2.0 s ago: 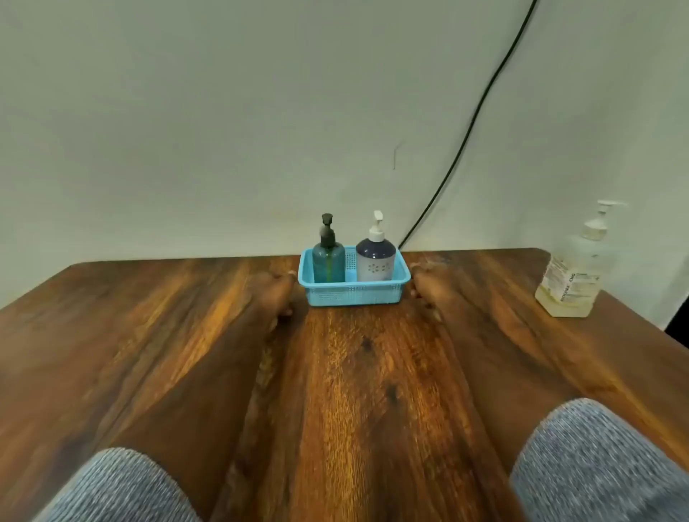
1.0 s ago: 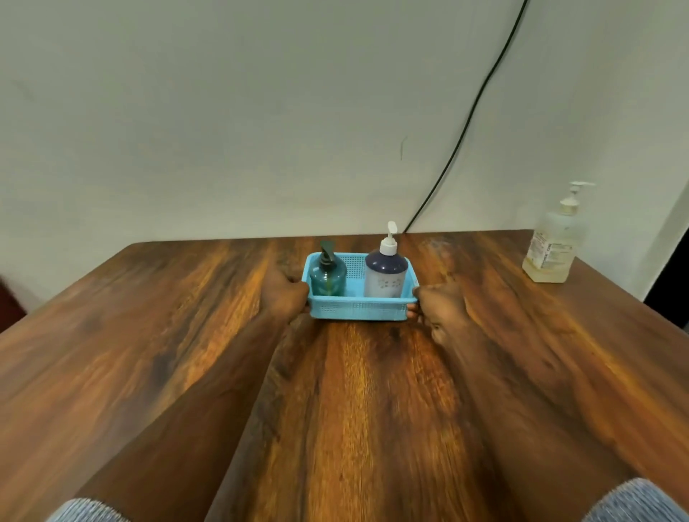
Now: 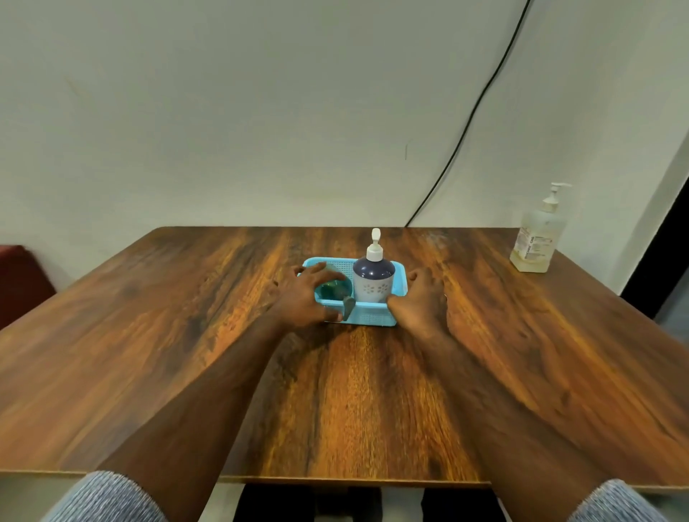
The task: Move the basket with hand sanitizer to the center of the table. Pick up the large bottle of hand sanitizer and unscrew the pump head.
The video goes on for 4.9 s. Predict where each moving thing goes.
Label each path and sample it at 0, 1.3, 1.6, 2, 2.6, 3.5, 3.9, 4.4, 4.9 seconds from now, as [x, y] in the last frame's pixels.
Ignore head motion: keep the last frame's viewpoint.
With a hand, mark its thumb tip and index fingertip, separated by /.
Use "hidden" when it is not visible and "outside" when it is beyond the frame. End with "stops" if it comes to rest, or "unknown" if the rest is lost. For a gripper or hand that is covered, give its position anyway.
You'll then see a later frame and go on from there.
green translucent bottle: [333, 290] [323, 280] [328, 280] stops
large clear sanitizer bottle: [537, 241] [537, 241] [537, 241] [537, 241] [537, 241] [528, 251] [494, 286] [480, 310] [473, 308]
white pump head with tube: [551, 201] [551, 201] [551, 201] [551, 201] [551, 201] [544, 208] [510, 238] [494, 258] [489, 255]
dark green pump head with yellow tube: [348, 305] [316, 248] [326, 250] stops
left hand: [341, 313]/[344, 277] [323, 261]/[318, 248] [323, 248]/[305, 233] [420, 198]/[409, 201] [517, 234]/[513, 233] [497, 253]/[496, 248] [504, 295]/[477, 258] [486, 328]/[471, 295] [494, 327]/[469, 283]
right hand: [389, 297]/[412, 274] [375, 302]/[386, 290] [388, 294]/[394, 280] [437, 254]/[439, 257] [551, 241]/[576, 235] [519, 238]/[554, 230] [494, 286]/[518, 261] [484, 288]/[500, 267] [468, 257]/[487, 250]

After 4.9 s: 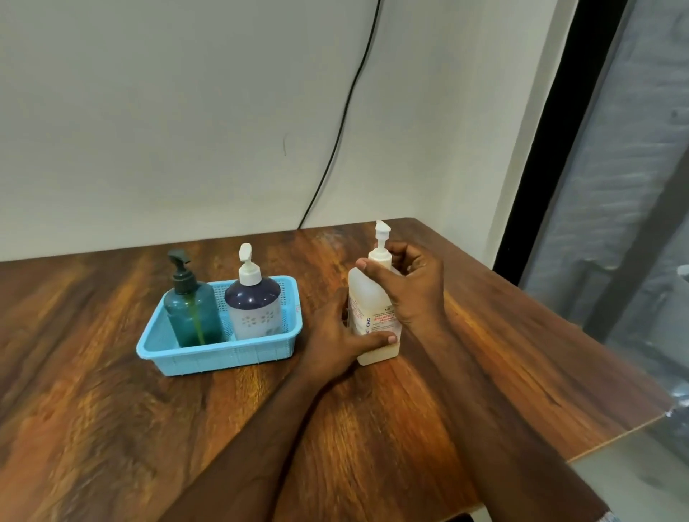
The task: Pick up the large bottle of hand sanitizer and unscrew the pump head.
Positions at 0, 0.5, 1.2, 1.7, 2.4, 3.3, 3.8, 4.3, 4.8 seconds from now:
white pump head with tube: [380, 255] [378, 254] [377, 256] [376, 254] [377, 251] [378, 248] [402, 206] [461, 132] [443, 317]
left hand: [396, 335]/[365, 289] [389, 336]/[365, 291] [389, 337]/[367, 295] [389, 335]/[368, 294] [367, 304]/[347, 264] stops
right hand: [358, 261]/[377, 250] [375, 256]/[368, 246] [383, 256]/[390, 239] [382, 256]/[390, 245] [368, 258]/[400, 238] [383, 249]/[400, 236] [406, 207]/[428, 197] [478, 113]/[484, 109] [425, 298]/[426, 291]

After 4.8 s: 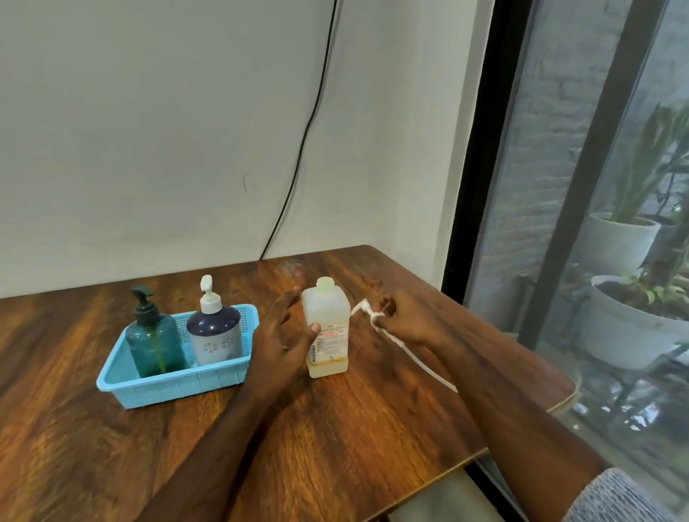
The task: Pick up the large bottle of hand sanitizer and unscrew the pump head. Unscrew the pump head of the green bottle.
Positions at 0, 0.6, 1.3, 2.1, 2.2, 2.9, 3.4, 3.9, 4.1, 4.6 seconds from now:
green translucent bottle: [155, 346] [155, 346] [155, 346] [140, 331] [137, 332] [135, 343] stops
white pump head with tube: [390, 332] [369, 347] [389, 351] stops
dark green pump head with yellow tube: [146, 311] [146, 311] [146, 311] [125, 292] [118, 290] [123, 289] [122, 291] [124, 292] stops
left hand: [317, 324]/[300, 289] [298, 314]/[293, 309] [100, 318]/[101, 345] [157, 326]/[124, 301] [155, 326]/[117, 301] [149, 331]/[135, 300] [150, 330]/[129, 294] [152, 333]/[133, 297] [151, 335]/[131, 297] [153, 335]/[139, 298]
right hand: [371, 316]/[372, 310] [369, 332]/[374, 329] [216, 289]/[220, 289] [133, 309]/[157, 287] [117, 302]/[147, 281] [105, 298]/[140, 264] [111, 306]/[147, 264] [132, 305]/[155, 271] [131, 304]/[154, 270] [116, 312]/[157, 266]

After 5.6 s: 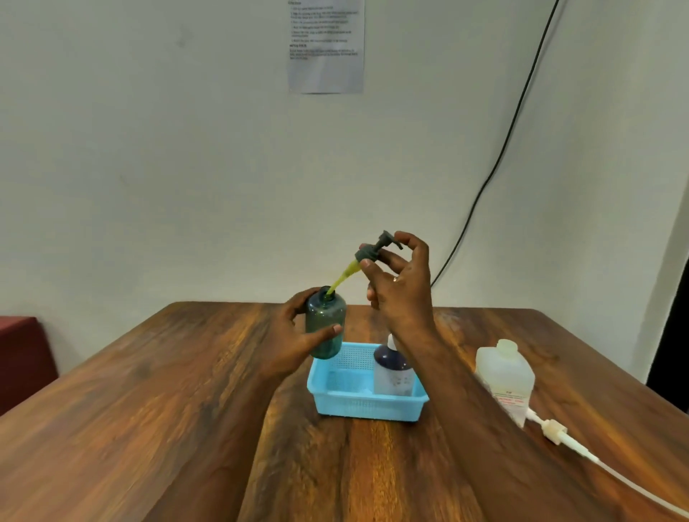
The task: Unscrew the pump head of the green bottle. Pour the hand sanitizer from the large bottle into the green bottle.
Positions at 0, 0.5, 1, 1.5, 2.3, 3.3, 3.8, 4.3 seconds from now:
green translucent bottle: [325, 323] [223, 355] [211, 389] [323, 401] [456, 410] [449, 402] [452, 412] [451, 426]
large clear sanitizer bottle: [505, 383] [505, 383] [505, 383] [505, 383] [501, 395] [494, 390] [494, 387] [490, 385]
dark green pump head with yellow tube: [363, 258] [302, 360] [266, 436] [270, 446] stops
left hand: [339, 329]/[328, 291] [241, 358]/[230, 320] [230, 391]/[217, 346] [341, 397]/[331, 358] [481, 417]/[452, 371] [471, 407]/[440, 357] [467, 401]/[455, 369] [471, 407]/[459, 384]
right hand: [365, 263]/[393, 237] [301, 350]/[317, 324] [258, 423]/[273, 393] [389, 394]/[395, 386] [487, 404]/[512, 368] [469, 403]/[502, 359] [471, 407]/[505, 357] [467, 407]/[498, 356]

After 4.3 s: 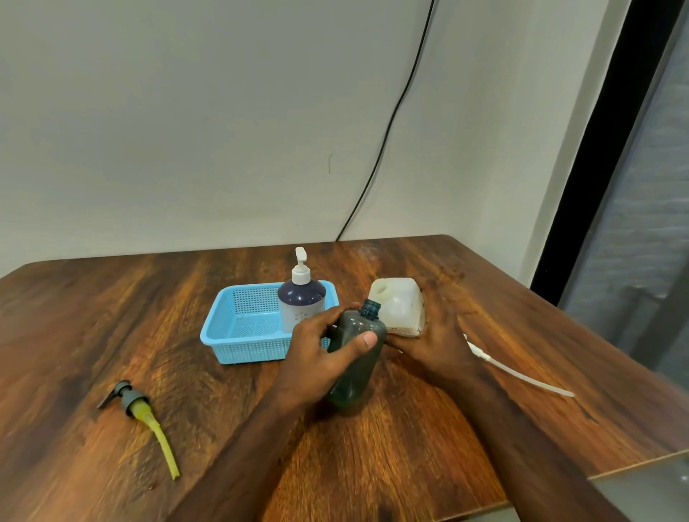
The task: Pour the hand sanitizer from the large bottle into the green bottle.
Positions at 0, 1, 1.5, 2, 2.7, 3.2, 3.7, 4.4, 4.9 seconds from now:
left hand: [373, 331]/[364, 309] [367, 345]/[351, 309] [366, 348]/[345, 307] [365, 346]/[343, 307] [364, 346]/[345, 309] [362, 345]/[347, 308] stops
right hand: [374, 331]/[405, 277] [379, 335]/[406, 281] [379, 334]/[405, 280] [380, 333]/[406, 280] [384, 333]/[405, 278] [383, 329]/[403, 272] [385, 324]/[398, 271] stops

